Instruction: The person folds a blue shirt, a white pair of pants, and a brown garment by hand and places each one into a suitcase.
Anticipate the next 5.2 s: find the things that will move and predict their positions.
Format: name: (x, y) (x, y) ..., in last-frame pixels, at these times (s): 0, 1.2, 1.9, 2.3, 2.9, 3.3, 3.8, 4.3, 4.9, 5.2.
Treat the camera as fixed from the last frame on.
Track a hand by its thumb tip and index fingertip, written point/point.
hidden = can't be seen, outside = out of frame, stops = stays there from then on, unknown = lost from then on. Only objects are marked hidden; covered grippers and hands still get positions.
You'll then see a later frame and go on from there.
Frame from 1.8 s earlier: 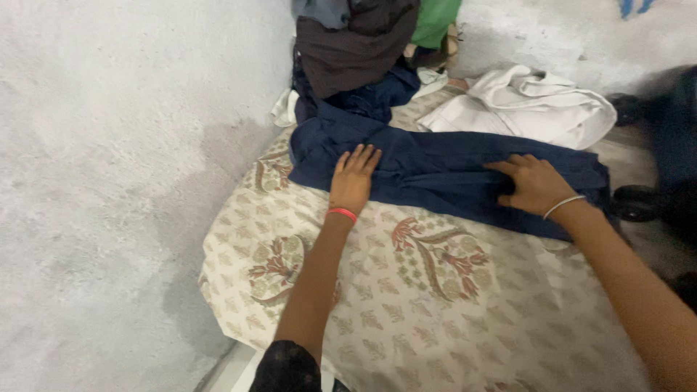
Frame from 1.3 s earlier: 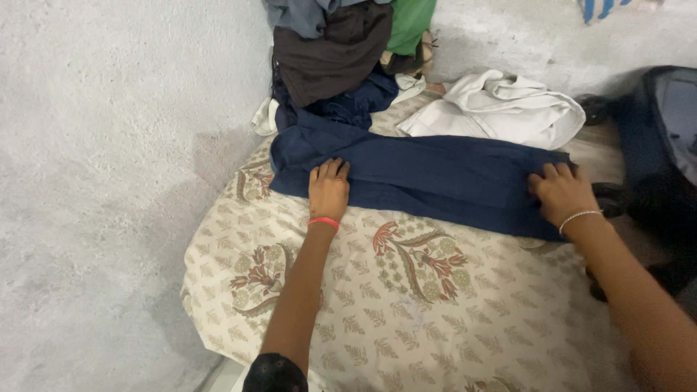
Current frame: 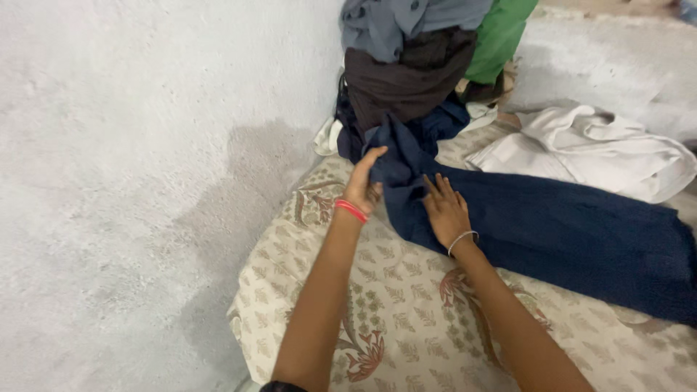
navy blue collared shirt: (512, 225) (565, 239) (558, 247) (557, 245) (553, 247) (552, 250) (549, 249) (555, 248) (547, 251) (554, 247)
left hand: (385, 147)/(390, 150) (530, 189)/(514, 168) (517, 243)/(497, 213) (501, 244)/(498, 218) (504, 244)/(499, 217) (509, 246)/(496, 218) (514, 203)/(494, 183) (519, 210)/(501, 184) stops
right hand: (427, 191)/(428, 170) (616, 208)/(592, 188) (622, 225)/(601, 211) (648, 225)/(627, 214) (663, 191)/(671, 169) (546, 224)/(573, 205) (544, 226)/(571, 206) (616, 190)/(611, 179) (610, 190)/(612, 184) (529, 225)/(551, 194)

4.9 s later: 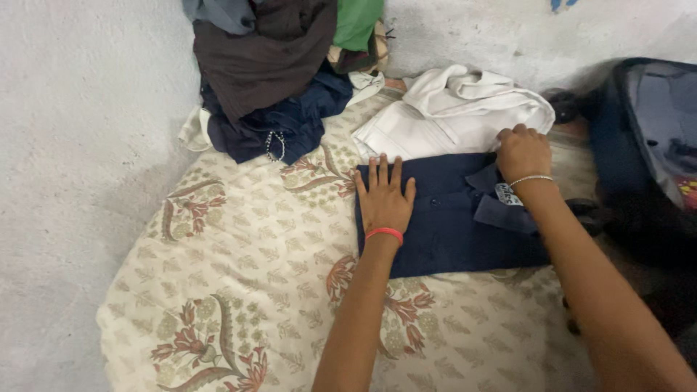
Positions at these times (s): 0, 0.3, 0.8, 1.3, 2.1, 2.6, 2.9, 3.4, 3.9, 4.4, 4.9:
navy blue collared shirt: (449, 215) (450, 211) (454, 220) (457, 211) (452, 199) (447, 208) (437, 207) (428, 137) (426, 219) (429, 223) (420, 223)
left hand: (412, 179)/(396, 157) (412, 177)/(397, 153) (438, 283)/(441, 246) (430, 233)/(428, 223) (432, 150)/(419, 143) (445, 146)/(432, 148) (402, 121)/(388, 139) (358, 115)/(355, 113) (361, 249)/(355, 242) (428, 205)/(400, 175) (415, 211)/(395, 181)
right hand: (497, 145)/(498, 139) (424, 194)/(441, 159) (458, 196)/(461, 178) (452, 223)/(432, 246) (482, 217)/(466, 239) (479, 221)/(471, 222) (522, 202)/(511, 216) (514, 123)/(506, 118) (499, 253)/(498, 241) (446, 201)/(458, 180) (433, 206)/(452, 184)

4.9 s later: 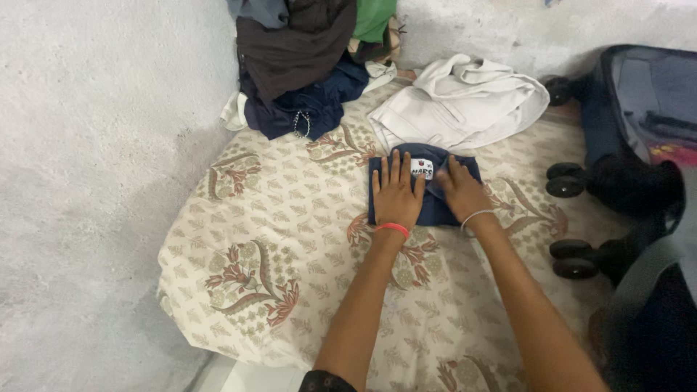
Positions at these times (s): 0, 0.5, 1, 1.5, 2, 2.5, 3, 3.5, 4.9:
navy blue collared shirt: (427, 189) (429, 194) (511, 150) outside outside outside outside outside outside
left hand: (423, 176)/(405, 152) (393, 192)/(375, 182) (465, 146)/(465, 132) outside/(680, 85) (626, 159)/(612, 118) (664, 160)/(654, 110) (654, 173)/(684, 137) (667, 184)/outside outside
right hand: (438, 174)/(454, 156) (474, 196)/(485, 196) (587, 140)/(572, 142) outside outside outside outside outside outside

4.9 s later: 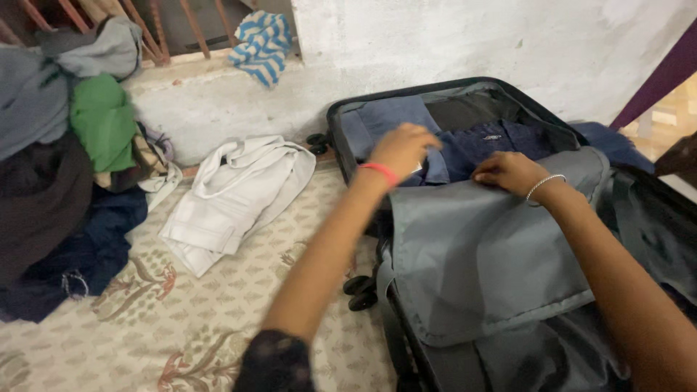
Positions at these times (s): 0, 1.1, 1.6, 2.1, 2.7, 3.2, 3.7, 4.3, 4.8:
navy blue collared shirt: (429, 169) (433, 167) (411, 177) (413, 172) (411, 177) (406, 178) (404, 173) stops
left hand: (422, 152)/(435, 147) (428, 148)/(412, 125) (418, 176)/(412, 160) (419, 169)/(409, 144) (408, 168)/(383, 152) (354, 165)/(355, 167) (362, 180)/(365, 183) (363, 189)/(367, 182) (314, 225)/(309, 204)
right hand: (478, 178)/(477, 173) (444, 147)/(439, 133) (419, 178)/(414, 165) (420, 172)/(415, 159) (425, 164)/(436, 146) (423, 168)/(433, 151) (422, 158)/(427, 137) (386, 196)/(374, 194) (323, 208)/(317, 200)

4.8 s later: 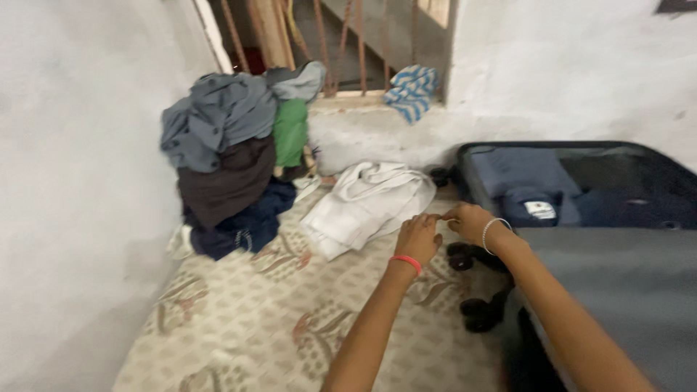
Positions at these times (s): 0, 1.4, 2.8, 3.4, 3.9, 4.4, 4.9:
white pants: (367, 205) (371, 192) (377, 216) (375, 217) (374, 219) (341, 245) (348, 243)
left hand: (440, 237)/(438, 217) (335, 246)/(335, 237) (311, 271)/(310, 267) (304, 265)/(301, 259) (298, 270)/(308, 256) (240, 280)/(233, 266) (306, 269)/(301, 250)
right hand: (451, 224)/(444, 216) (366, 234)/(362, 221) (355, 250)/(359, 246) (322, 262)/(321, 253) (327, 267)/(320, 253) (340, 253)/(340, 241) (430, 202)/(439, 183)

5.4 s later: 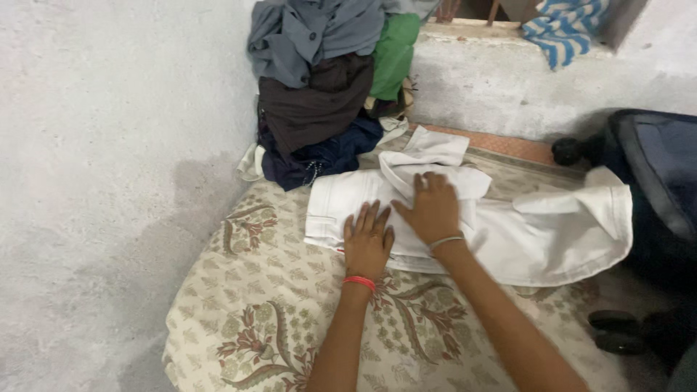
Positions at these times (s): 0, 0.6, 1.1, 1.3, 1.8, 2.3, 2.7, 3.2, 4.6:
white pants: (463, 223) (466, 220) (474, 230) (474, 229) (472, 232) (418, 228) (419, 230) (421, 234) (403, 234)
left hand: (390, 229)/(386, 208) (395, 231)/(391, 210) (352, 250)/(369, 235) (346, 255)/(363, 241) (340, 242)/(350, 226) (277, 236)/(290, 224) (361, 205)/(366, 186) (396, 219)/(396, 204) (449, 245)/(449, 226)
right hand: (397, 203)/(420, 178) (591, 240)/(652, 230) (456, 267)/(451, 251) (463, 265)/(455, 256) (451, 281)/(451, 255) (393, 276)/(379, 255) (402, 274)/(396, 263) (479, 227)/(482, 220) (562, 202)/(586, 199)

